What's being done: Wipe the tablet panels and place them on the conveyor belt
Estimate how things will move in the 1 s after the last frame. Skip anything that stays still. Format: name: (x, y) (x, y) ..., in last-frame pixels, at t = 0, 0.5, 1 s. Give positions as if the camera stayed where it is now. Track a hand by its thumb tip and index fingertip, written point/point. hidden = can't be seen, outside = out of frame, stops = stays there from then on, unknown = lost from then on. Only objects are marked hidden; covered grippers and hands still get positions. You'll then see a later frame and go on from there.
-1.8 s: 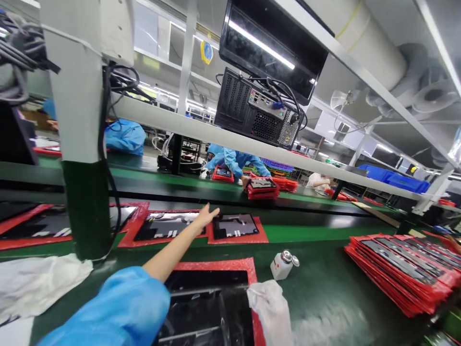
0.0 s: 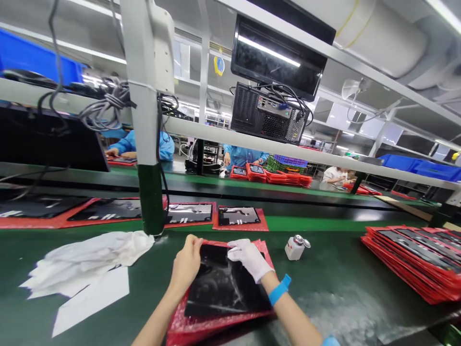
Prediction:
tablet panel: (225, 282) (244, 248) (221, 288)
red bubble-wrap sleeve: (194, 325) (220, 293) (225, 244)
small white wiping cloth: hidden (268, 236) (252, 291)
left hand: (199, 240)/(197, 248) (210, 258)/(212, 261) (205, 268)/(207, 260)

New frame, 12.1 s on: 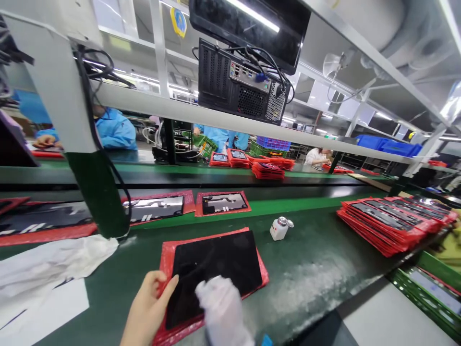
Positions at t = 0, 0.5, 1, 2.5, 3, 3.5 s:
tablet panel: (215, 272) (217, 275) (211, 241) (209, 284) (238, 194) (243, 197)
red bubble-wrap sleeve: (168, 259) (166, 256) (206, 296) (253, 274) (264, 205) (261, 199)
small white wiping cloth: (207, 291) (226, 234) (247, 222) (186, 294) (253, 255) hidden
left hand: (178, 273)/(163, 286) (175, 278)/(167, 276) (162, 291)/(158, 270) (163, 296)/(148, 279) (217, 186)/(212, 178) (216, 195)/(215, 195)
right hand: (206, 288)/(201, 295) (220, 238)/(224, 241) (242, 222)/(238, 227) (182, 297)/(188, 283) (251, 251)/(248, 253) unknown

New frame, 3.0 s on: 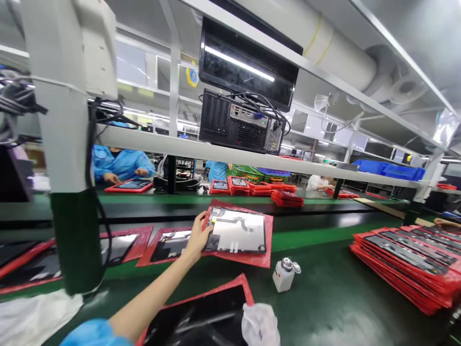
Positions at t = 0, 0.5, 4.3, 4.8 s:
tablet panel: (236, 232) (199, 240) stops
red bubble-wrap sleeve: (265, 245) (262, 235) stops
tablet panel: (198, 322) (198, 322) outside (250, 226)
red bubble-wrap sleeve: (243, 285) (243, 285) (254, 343) (273, 233)
small white wiping cloth: (254, 319) hidden outside hidden
left hand: (214, 222)/(209, 212) (211, 232)/(210, 231) outside/(140, 335) (234, 216)/(234, 216)

